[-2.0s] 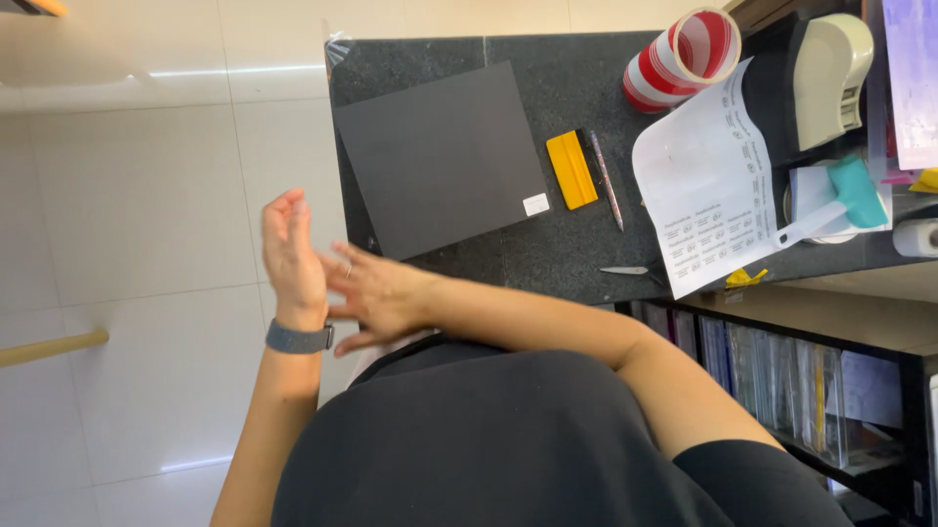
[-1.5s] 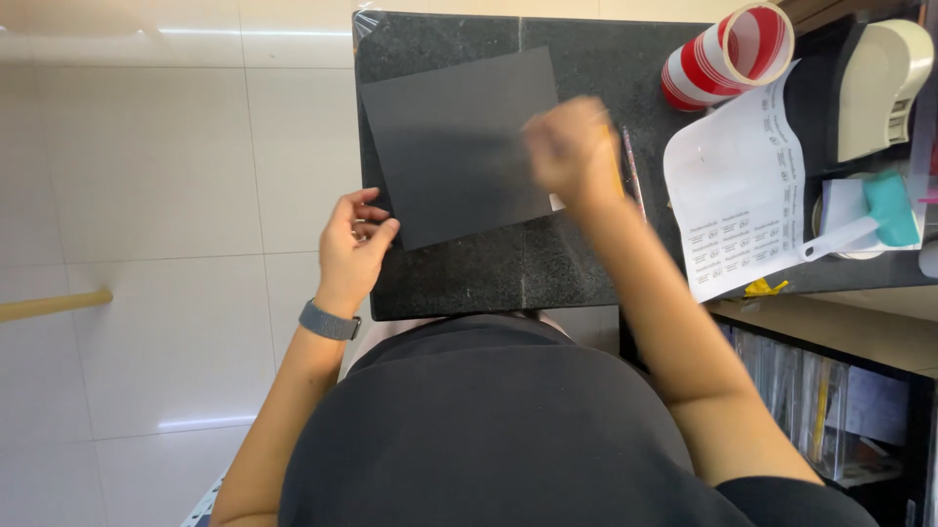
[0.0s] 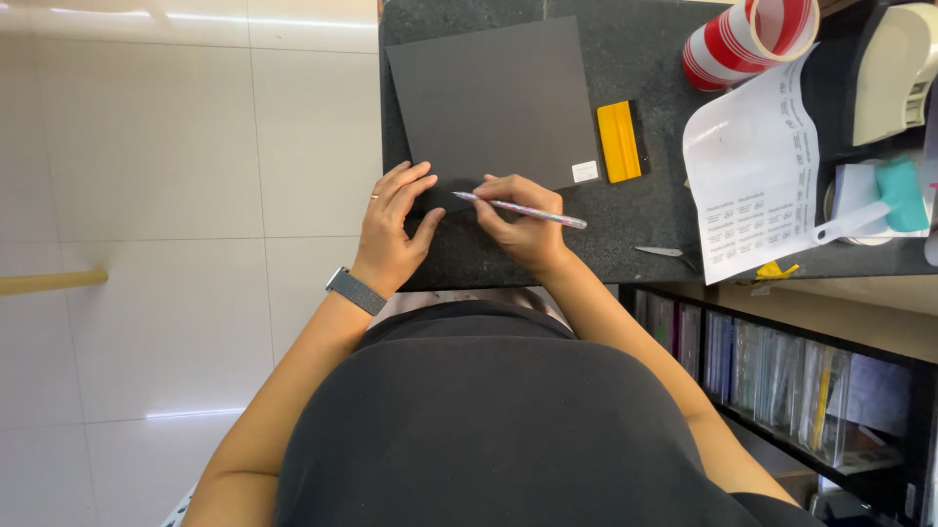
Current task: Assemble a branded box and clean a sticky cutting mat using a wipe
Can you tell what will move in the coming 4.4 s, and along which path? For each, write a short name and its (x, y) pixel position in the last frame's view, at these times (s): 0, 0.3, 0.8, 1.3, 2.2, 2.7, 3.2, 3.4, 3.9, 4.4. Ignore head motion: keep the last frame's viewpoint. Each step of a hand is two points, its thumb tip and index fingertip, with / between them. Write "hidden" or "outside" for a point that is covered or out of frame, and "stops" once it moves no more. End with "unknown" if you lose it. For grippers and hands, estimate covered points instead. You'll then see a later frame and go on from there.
pink patterned weeding pen: (520, 209) (509, 210) (507, 210) (507, 208) (476, 229) (504, 175) (544, 174) (559, 177) (562, 174) (548, 173)
left hand: (442, 205)/(435, 177) (441, 206)/(435, 180) (440, 205)/(437, 183) (437, 206)/(440, 187) (405, 241)/(401, 246) outside outside outside outside outside
right hand: (468, 199)/(473, 195) (462, 197)/(467, 195) (461, 196)/(465, 194) (461, 194)/(463, 192) (423, 242)/(425, 235) (453, 184)/(451, 186) (495, 176)/(495, 178) (509, 176)/(508, 177) (513, 174)/(512, 175) (498, 174)/(497, 174)

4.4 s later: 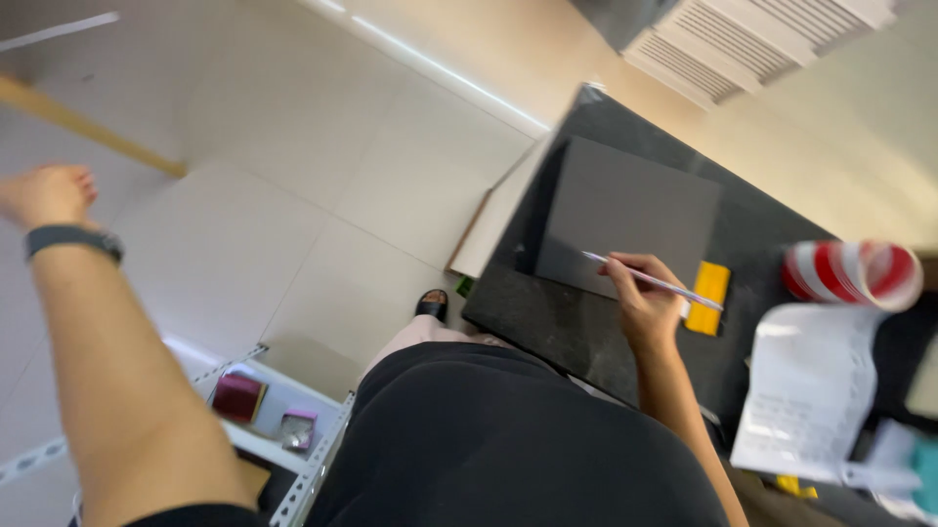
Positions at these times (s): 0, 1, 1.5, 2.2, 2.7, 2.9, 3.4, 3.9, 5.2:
pink patterned weeding pen: (652, 280) (646, 293) (650, 306) (635, 282) (633, 277) (638, 281) (641, 281) (640, 282) (758, 319)
left hand: (30, 138)/(101, 152) (75, 146)/(59, 151) (77, 151)/(62, 150) outside/(48, 163) (13, 125)/(23, 117) (43, 131)/(26, 122) (33, 142)/outside outside/(33, 130) (549, 210)/(539, 175)
right hand: (612, 259)/(610, 258) (608, 269)/(605, 271) (613, 282)/(609, 282) (600, 262)/(597, 263) (601, 255)/(598, 257) (603, 259)/(600, 261) (604, 260)/(602, 260) (604, 261)/(601, 261) (735, 322)/(735, 333)

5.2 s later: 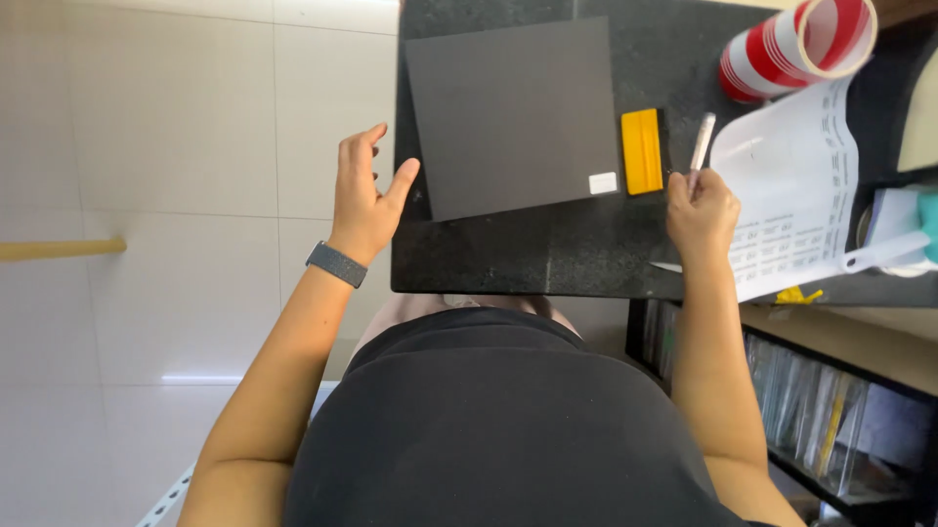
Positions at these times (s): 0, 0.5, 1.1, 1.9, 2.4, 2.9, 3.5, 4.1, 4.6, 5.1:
black box with gold logo: (514, 119) (504, 119) (508, 122) (505, 117) (507, 116) (564, 58) (351, 74) (417, 129) (297, 158) (268, 160)
left hand: (413, 164)/(385, 129) (433, 208)/(419, 173) (426, 215)/(398, 177) (421, 177)/(408, 152) (432, 181)/(423, 156) (431, 108)/(439, 58) (313, 144)/(268, 104) (359, 158)/(333, 150) (252, 215)/(227, 202) (197, 205)/(196, 199)
right hand: (679, 175)/(685, 185) (540, 107)/(577, 42) (575, 52)/outside (580, 181)/(609, 154) (586, 174)/(601, 151) (598, 135)/(633, 71) (545, 152)/(555, 98) (401, 259)/(370, 172) (338, 320)/(290, 236) (400, 141)/(392, 96)

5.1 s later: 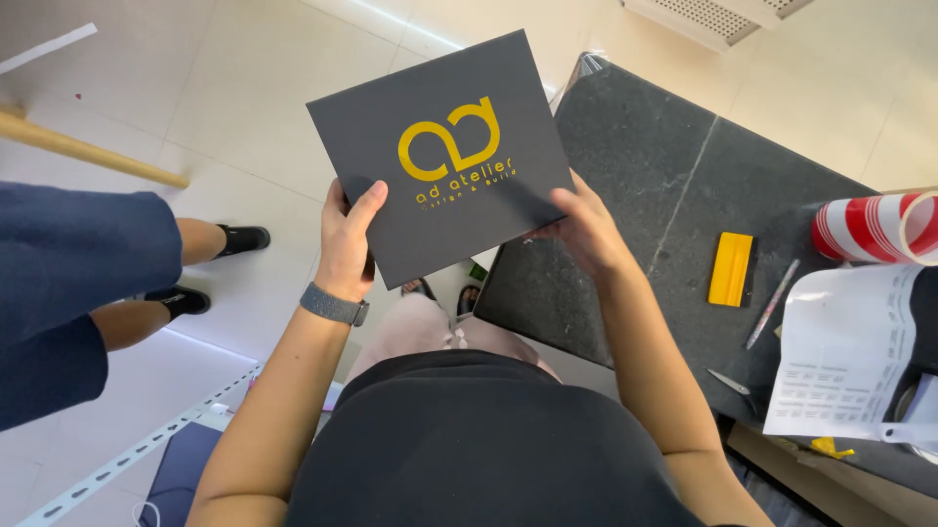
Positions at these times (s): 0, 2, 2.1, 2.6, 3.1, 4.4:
white label sticker sheet: (843, 351) (843, 351) (843, 351) (843, 351) (843, 351) outside
right hand: (559, 181)/(555, 142) (360, 188)/(372, 198) (366, 212)/(379, 221) (403, 386)/(410, 386) (509, 501)/(509, 497) outside

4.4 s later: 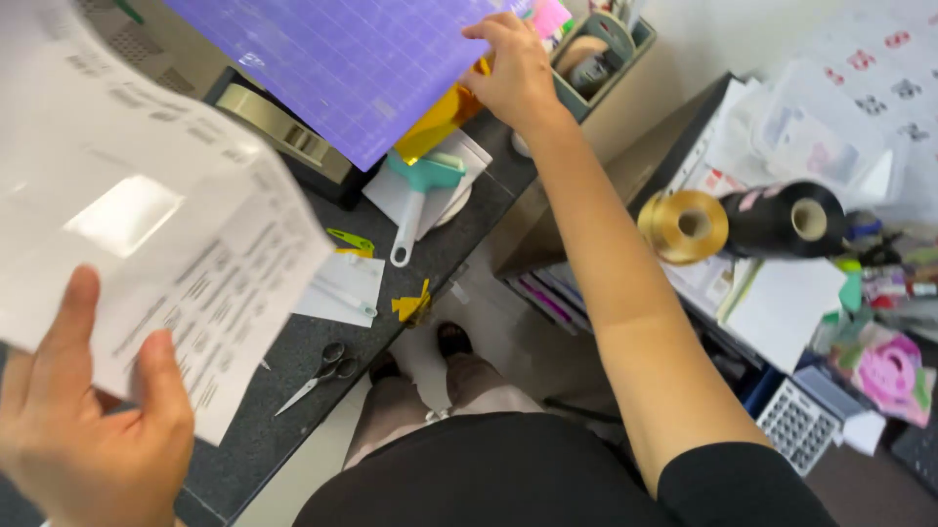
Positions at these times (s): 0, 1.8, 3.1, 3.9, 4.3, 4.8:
yellow squeegee: (181, 361) (181, 361) (227, 307) stops
white label sticker sheet: (139, 220) (418, 82) (418, 82) (418, 82) (418, 82) hidden
small black-handled scissors: (315, 381) (315, 381) (318, 385) (323, 332) stops
purple cutting mat: (352, 59) hidden (162, 452) (166, 420) (147, 421) (161, 429)
left hand: (143, 329)/(72, 278) (214, 104)/(188, 68) outside outside outside outside/(295, 522)

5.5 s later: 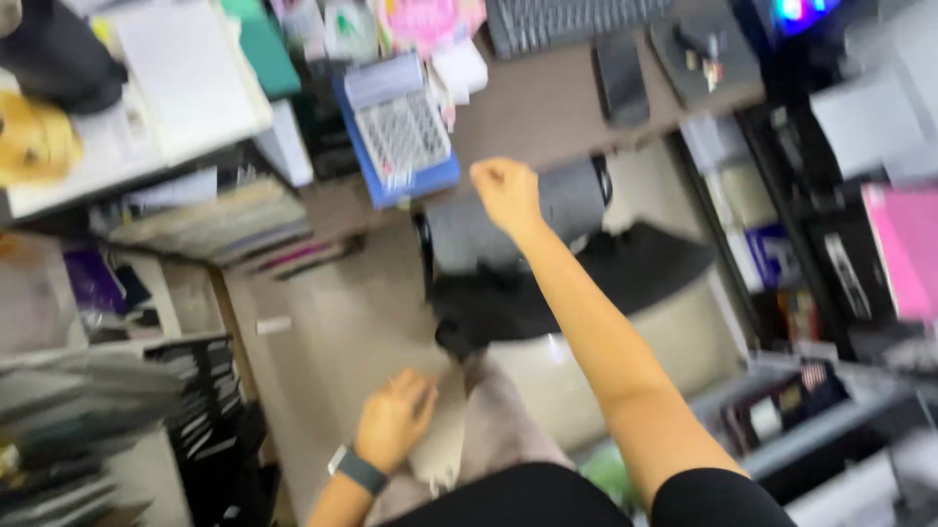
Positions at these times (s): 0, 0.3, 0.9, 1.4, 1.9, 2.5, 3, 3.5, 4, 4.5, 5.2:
pink cartoon wet wipes pack: (428, 21) (417, 6) outside (310, 389) outside outside outside outside outside (262, 500) (374, 373)
white wet wipe: hidden hidden hidden hidden hidden hidden hidden hidden (279, 484) (289, 463) (522, 242)
left hand: (431, 391)/(432, 385) (452, 352)/(449, 348) (407, 358)/(406, 350) (310, 412)/(290, 363) outside/(194, 507) outside outside/(237, 513) outside/(241, 500) (199, 526)/(224, 508) (232, 494)/(255, 473) (328, 363)/(342, 358)
right hand: (474, 169)/(480, 187) (460, 26)/(470, 49) (518, 12)/(509, 19) (330, 287)/(350, 290) outside/(147, 480) (262, 436)/(193, 461) (245, 499)/(247, 487) (266, 476)/(268, 470) (290, 475)/(296, 472) (290, 458)/(292, 456) (519, 196)/(519, 191)

